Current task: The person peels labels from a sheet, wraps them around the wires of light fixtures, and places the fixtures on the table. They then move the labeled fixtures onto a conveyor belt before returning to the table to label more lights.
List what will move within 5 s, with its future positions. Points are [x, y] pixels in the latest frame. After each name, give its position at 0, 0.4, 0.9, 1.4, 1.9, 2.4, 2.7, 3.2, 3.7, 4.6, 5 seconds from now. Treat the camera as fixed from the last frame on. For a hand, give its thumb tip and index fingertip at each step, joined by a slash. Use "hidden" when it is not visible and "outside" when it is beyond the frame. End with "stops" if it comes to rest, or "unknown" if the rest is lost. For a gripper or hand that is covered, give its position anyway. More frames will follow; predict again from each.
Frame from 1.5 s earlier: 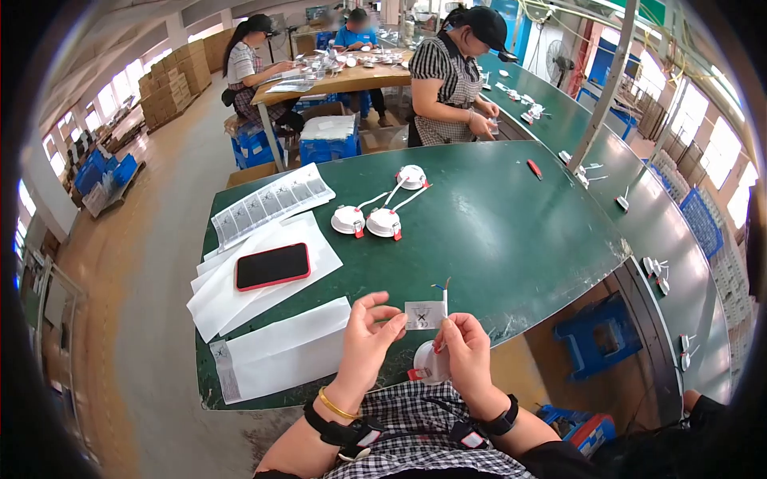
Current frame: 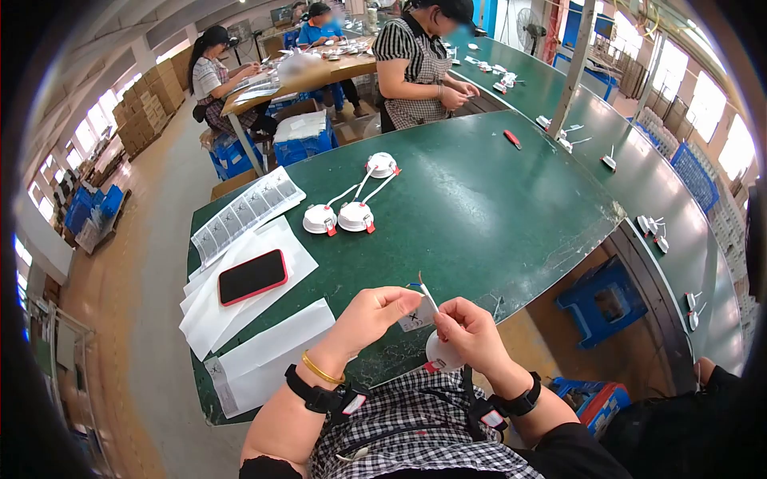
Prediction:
white round light fixture with red clips: [445, 351] [460, 326] [563, 221] [608, 159] stops
white round light fixture with red clips: [355, 216] [355, 216] [355, 216] [355, 216] [394, 281] [408, 309] [413, 303] [394, 300] [394, 300] [397, 299] [398, 323]
silver printed label: [417, 315] [449, 282] hidden hidden hidden hidden hidden hidden hidden hidden hidden
silver printed label: [221, 387] [221, 387] [221, 387] [221, 387] [221, 387] [221, 387] [221, 387] [221, 387] [221, 387] [291, 331] [357, 293]
left hand: [418, 303]/[420, 306] [389, 300]/[398, 302] [221, 355]/[218, 346] [234, 377]/[227, 364] [378, 345]/[377, 321] [410, 321]/[403, 302] [406, 317]/[409, 291] [225, 349]/[228, 342] [212, 370]/[209, 365] [265, 346]/[258, 324] [334, 301]/[329, 293]
right hand: [435, 317]/[436, 319] [473, 289]/[470, 290] [545, 199]/[544, 194] [372, 186]/[374, 197] [391, 245]/[394, 249] [394, 283]/[389, 275] [402, 262]/[391, 254] [276, 363]/[259, 341] [260, 387]/[240, 367] [382, 284]/[381, 272] [386, 293]/[388, 295]

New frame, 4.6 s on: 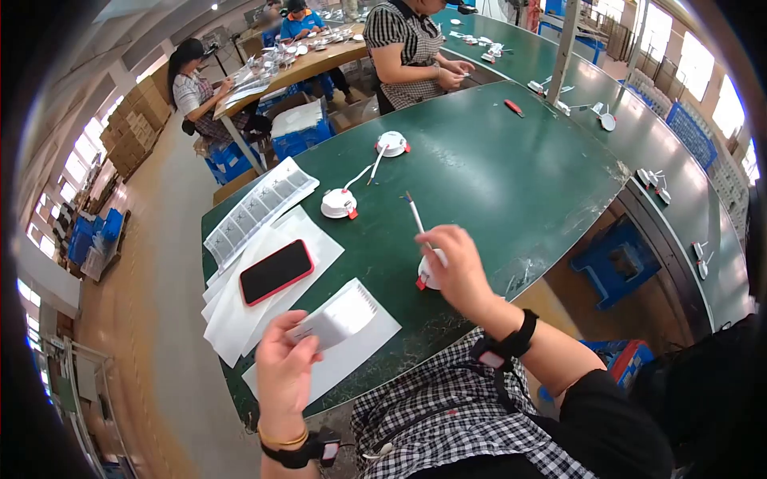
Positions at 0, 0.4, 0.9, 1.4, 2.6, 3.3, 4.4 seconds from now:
white round light fixture with red clips: [433, 272] [434, 297] [434, 337] [434, 337] [434, 336] [438, 329] [467, 340]
silver printed label: [334, 319] [400, 267] [413, 279] [412, 280] [415, 276] [409, 283] [437, 298]
left hand: [309, 339]/[297, 317] [379, 279]/[372, 272] [394, 285]/[390, 281] [394, 285]/[389, 280] [393, 281]/[388, 279] [399, 285]/[394, 276] [414, 301]/[410, 302]
right hand: [418, 258]/[415, 246] [421, 268]/[422, 270] [425, 302]/[425, 306] [425, 303]/[424, 306] [425, 303]/[427, 306] [426, 291]/[429, 282] [464, 305]/[463, 304]

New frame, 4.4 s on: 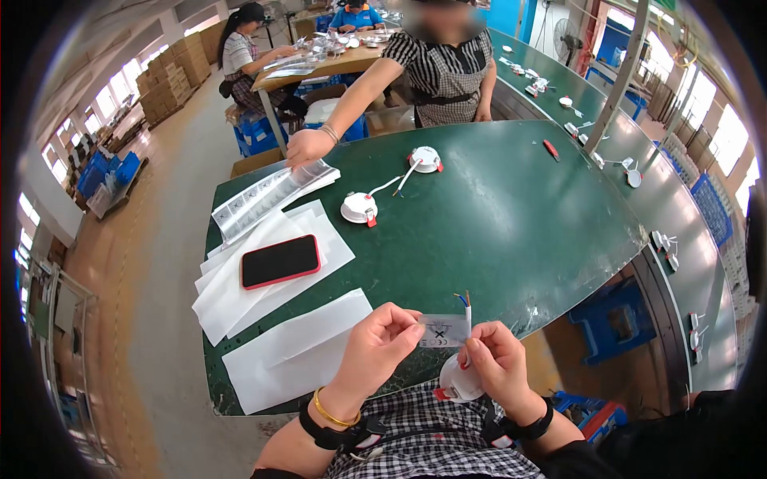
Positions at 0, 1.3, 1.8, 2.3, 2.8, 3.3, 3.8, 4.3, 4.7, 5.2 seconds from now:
white round light fixture with red clips: [460, 377] [463, 378] [463, 377] [468, 380] [483, 380] [501, 369] [532, 327] [597, 249] hidden hidden
silver printed label: [442, 331] [449, 328] [447, 326] [455, 326] [466, 334] [488, 329] [503, 371] [608, 222] hidden hidden
white backing sheet: [297, 351] [297, 351] [297, 351] [297, 351] [297, 351] [297, 351] [297, 351] [297, 351] [299, 347] [253, 317]
left hand: [419, 330]/[415, 330] [431, 329]/[426, 331] [429, 325]/[416, 320] [454, 328]/[456, 328] [476, 322]/[473, 325] [481, 337]/[484, 331] [495, 362]/[518, 347] [350, 345]/[344, 316] [282, 360]/[265, 324] [230, 310]/[227, 301]
right hand: [467, 344]/[466, 342] [474, 335]/[471, 337] [472, 333]/[470, 335] [480, 333]/[476, 336] [488, 335]/[483, 339] [499, 341]/[497, 337] [519, 365]/[523, 355] [608, 239]/[616, 229] [571, 223]/[571, 209] [386, 258]/[377, 248]

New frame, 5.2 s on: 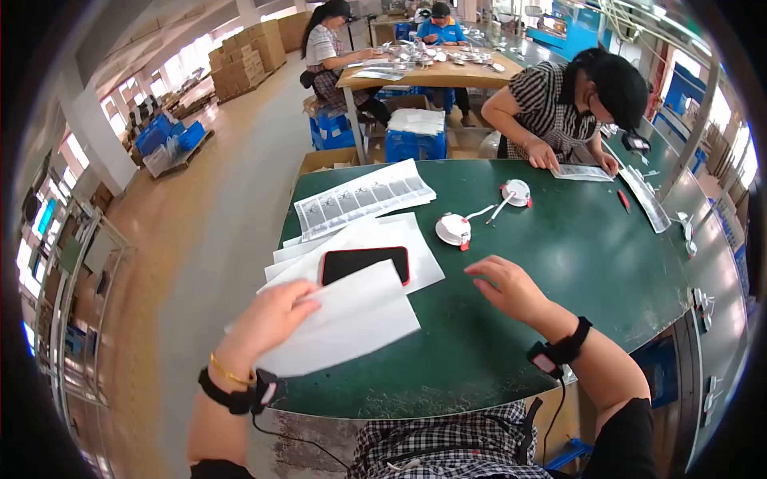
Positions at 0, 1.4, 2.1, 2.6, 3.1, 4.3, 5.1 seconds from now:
white backing sheet: [338, 321] [356, 273] stops
sheet of silver labels: [364, 198] [364, 198] [359, 199] [362, 180] [469, 373] [470, 372] [475, 384]
left hand: [318, 311]/[314, 301] [317, 264]/[326, 252] [311, 363]/[317, 353] [311, 370]/[316, 359] [397, 415]/[418, 384] [381, 372]/[371, 369] [384, 392]/[390, 381]
right hand: [482, 287]/[475, 276] [400, 159]/[397, 158] [378, 179]/[378, 174] [430, 194]/[422, 184] [499, 405]/[497, 393] [566, 351]/[567, 349] [552, 386]/[547, 373]

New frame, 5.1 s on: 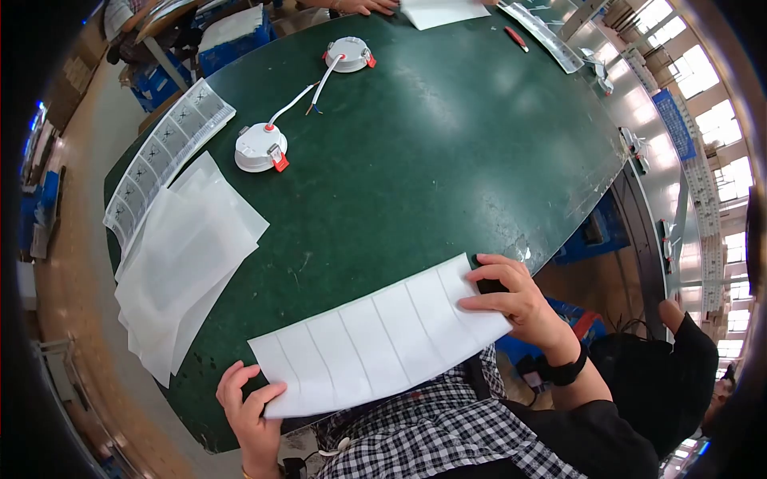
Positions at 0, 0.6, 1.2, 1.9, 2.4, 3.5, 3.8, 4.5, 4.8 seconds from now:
sheet of silver labels: [378, 340] [368, 330] [370, 334] [371, 332] [370, 331] [368, 329] [368, 326] [360, 327] [361, 327]
left hand: [280, 400]/[276, 389] [266, 375]/[257, 385] [267, 370]/[257, 384] [268, 362]/[259, 373] [269, 362]/[260, 375] [266, 371]/[257, 379] [263, 370]/[277, 350] [305, 389]/[331, 363] [321, 391]/[339, 361]
right hand: [483, 313]/[469, 304] [464, 296]/[480, 296] [473, 300]/[486, 300] [463, 302]/[480, 299] [466, 303]/[485, 301] stops

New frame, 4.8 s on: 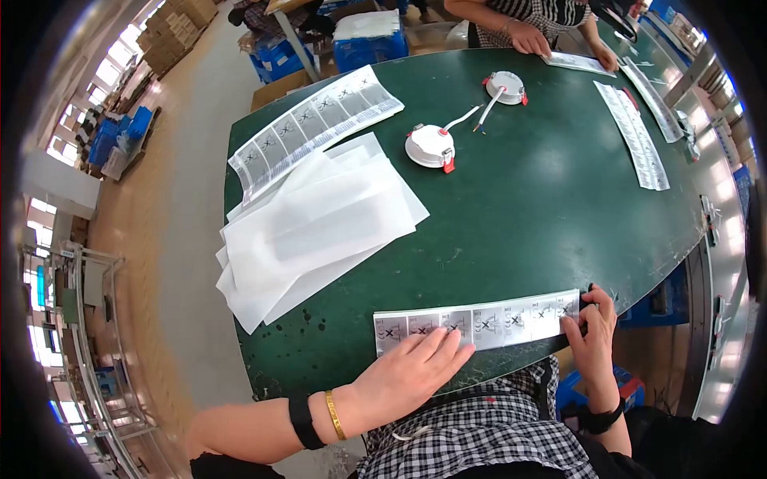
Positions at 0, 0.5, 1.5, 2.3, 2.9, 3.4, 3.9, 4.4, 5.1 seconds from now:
sheet of silver labels: [477, 326] [490, 322] [519, 331] [540, 358] [567, 345] [487, 424] [497, 438] [473, 443] [475, 435]
left hand: [435, 371]/[464, 346] [443, 360]/[483, 348] [512, 357]/[527, 342] [506, 378]/[522, 368] [333, 378]/[333, 369] [480, 409]/[461, 407] [475, 437]/[480, 421] [481, 431]/[472, 431] [463, 430]/[449, 428]
right hand: [568, 324]/[582, 327] [581, 311]/[600, 287] [556, 326]/[553, 311] [585, 368]/[585, 358] [627, 367]/[628, 357] [591, 395]/[591, 386] [563, 413]/[559, 401] [557, 416]/[563, 408] [571, 407]/[580, 403]

